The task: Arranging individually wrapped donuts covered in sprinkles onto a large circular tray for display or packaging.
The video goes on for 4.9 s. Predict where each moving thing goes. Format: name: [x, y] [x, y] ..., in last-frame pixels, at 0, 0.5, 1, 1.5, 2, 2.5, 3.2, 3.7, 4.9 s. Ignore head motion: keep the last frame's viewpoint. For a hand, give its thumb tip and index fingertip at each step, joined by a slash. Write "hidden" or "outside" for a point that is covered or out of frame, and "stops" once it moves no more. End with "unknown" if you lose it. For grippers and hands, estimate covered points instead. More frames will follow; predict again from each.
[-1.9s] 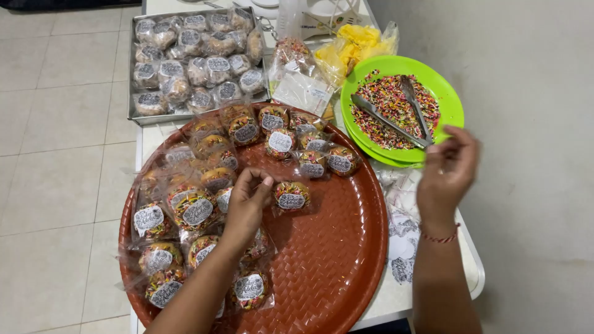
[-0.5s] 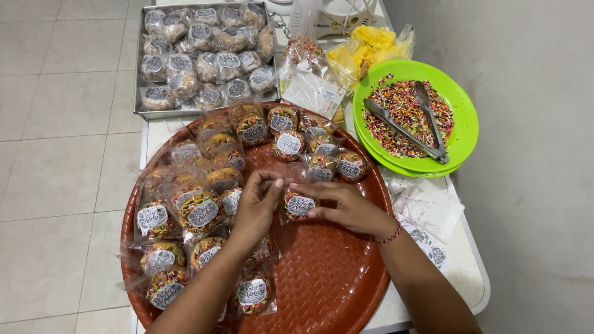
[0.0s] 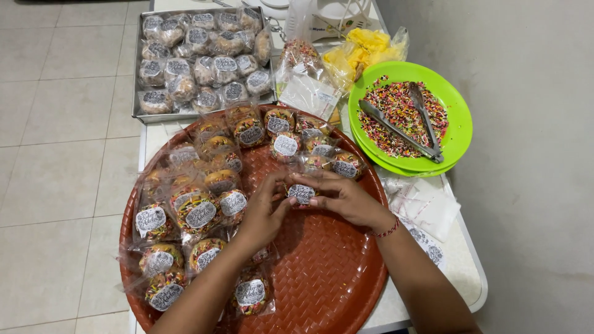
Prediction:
wrapped sprinkle donut with label: [302, 193] [304, 197] [304, 196] [303, 191] [301, 193] [302, 195] [302, 196] [303, 195] [337, 180]
left hand: [295, 200]/[289, 184] [298, 205]/[294, 189] [297, 206]/[295, 185] [293, 203]/[292, 173] [293, 205]/[291, 183] [293, 206]/[291, 192] [293, 209]/[287, 196] [296, 208]/[286, 199] [297, 200]/[289, 188]
right hand: [309, 203]/[294, 179] [317, 200]/[300, 187] [315, 202]/[300, 181] [313, 201]/[299, 173] [309, 205]/[301, 178] [308, 206]/[310, 187] [309, 208]/[320, 197] [306, 210]/[319, 191] [348, 188]/[348, 170]

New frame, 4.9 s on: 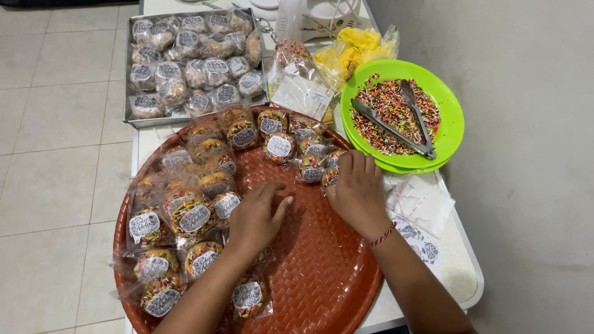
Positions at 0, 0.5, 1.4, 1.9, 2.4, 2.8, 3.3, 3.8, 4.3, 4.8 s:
wrapped sprinkle donut with label: [331, 179] [330, 177] hidden hidden hidden hidden [296, 197] stops
wrapped sprinkle donut with label: [242, 134] [242, 134] [242, 134] [242, 134] [242, 134] [242, 134] [242, 134] [240, 138] [308, 211] [303, 218]
left hand: [291, 201]/[283, 189] [288, 203]/[277, 185] [285, 214]/[277, 199] [282, 214]/[273, 202] [277, 215]/[269, 203] [276, 215]/[269, 203] [275, 215]/[268, 203] [275, 204]/[267, 198] [287, 214]/[269, 179] [289, 222]/[286, 213]
right hand: [342, 188]/[341, 169] [334, 179]/[335, 168] [318, 184]/[314, 179] [313, 189]/[308, 185] [314, 191]/[309, 186] [314, 193]/[310, 187] [311, 193]/[305, 189] [237, 130]/[236, 124] [303, 197]/[303, 192] [299, 215]/[304, 213]

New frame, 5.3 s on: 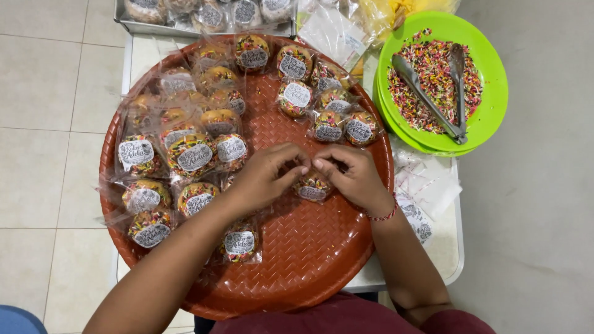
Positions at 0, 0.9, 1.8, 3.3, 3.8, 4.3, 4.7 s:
wrapped sprinkle donut with label: [313, 186] [308, 186] [309, 184] [304, 151] [303, 154] stops
left hand: [307, 171]/[310, 165] [305, 183]/[303, 159] [301, 175]/[297, 148] [297, 158]/[305, 117] [298, 150]/[299, 113] [303, 153]/[304, 142] [301, 146]/[299, 142]
right hand: [313, 161]/[310, 162] [310, 180]/[311, 175] [307, 177]/[311, 167] [311, 139]/[303, 138] [300, 152]/[300, 139] [304, 151]/[305, 146] [306, 146]/[305, 142]

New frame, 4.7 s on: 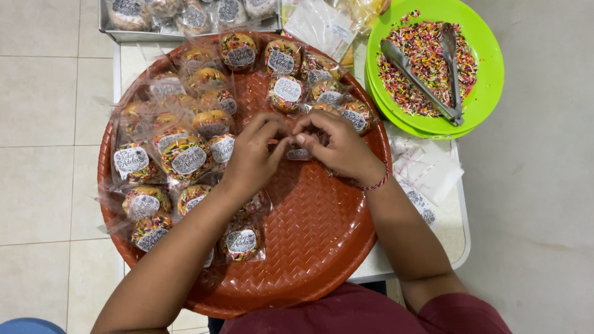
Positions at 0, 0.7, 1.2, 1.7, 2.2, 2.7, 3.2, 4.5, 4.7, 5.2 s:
left hand: [291, 138]/[289, 134] [298, 145]/[295, 144] [292, 145]/[290, 141] [293, 144]/[293, 137] [294, 146]/[293, 129] [288, 145]/[279, 113] [289, 150]/[288, 123] [275, 126]/[271, 116] stops
right hand: [295, 138]/[295, 133] [299, 155]/[301, 149] [304, 142]/[307, 138] [296, 147]/[298, 138] [300, 146]/[301, 141] [290, 150]/[293, 141] [294, 144]/[296, 141] [374, 96]/[370, 94] [406, 111]/[404, 115] [413, 147]/[394, 145]

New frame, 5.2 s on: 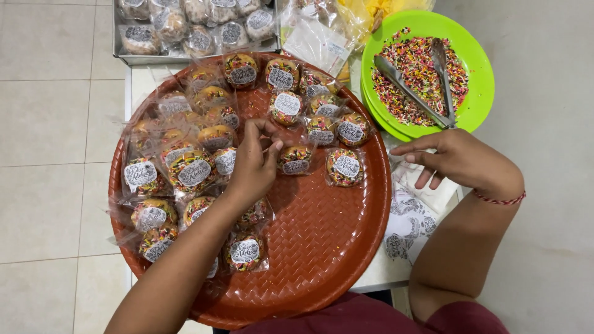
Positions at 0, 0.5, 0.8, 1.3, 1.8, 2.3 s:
left hand: [280, 143]/[275, 133] [280, 142]/[274, 133] [280, 142]/[274, 132] [278, 141]/[272, 131] [275, 140]/[266, 126] [274, 139]/[265, 126]
right hand: [408, 159]/[390, 157] [412, 158]/[399, 151] [425, 143]/[415, 131] [418, 119]/[412, 115] [348, 151]/[341, 134] [303, 171]/[306, 124]

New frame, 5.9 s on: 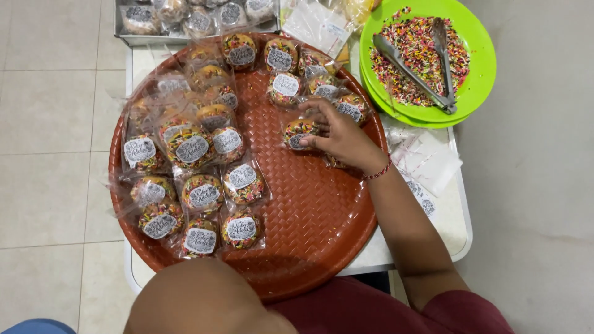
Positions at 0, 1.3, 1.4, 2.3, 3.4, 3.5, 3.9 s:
wrapped sprinkle donut with label: [300, 135] [301, 137] [302, 137] [301, 137] [301, 145] stops
left hand: [349, 283]/[339, 307] [294, 136]/[293, 121] [293, 137]/[291, 125] [292, 128]/[285, 132] [285, 137]/[281, 148] [286, 140]/[283, 151] [288, 144]/[283, 153]
right hand: [299, 142]/[300, 103] [303, 141]/[301, 121] [304, 137]/[302, 120] [308, 128]/[304, 126] [315, 135]/[322, 142] [313, 136]/[325, 144] [314, 142]/[316, 135]

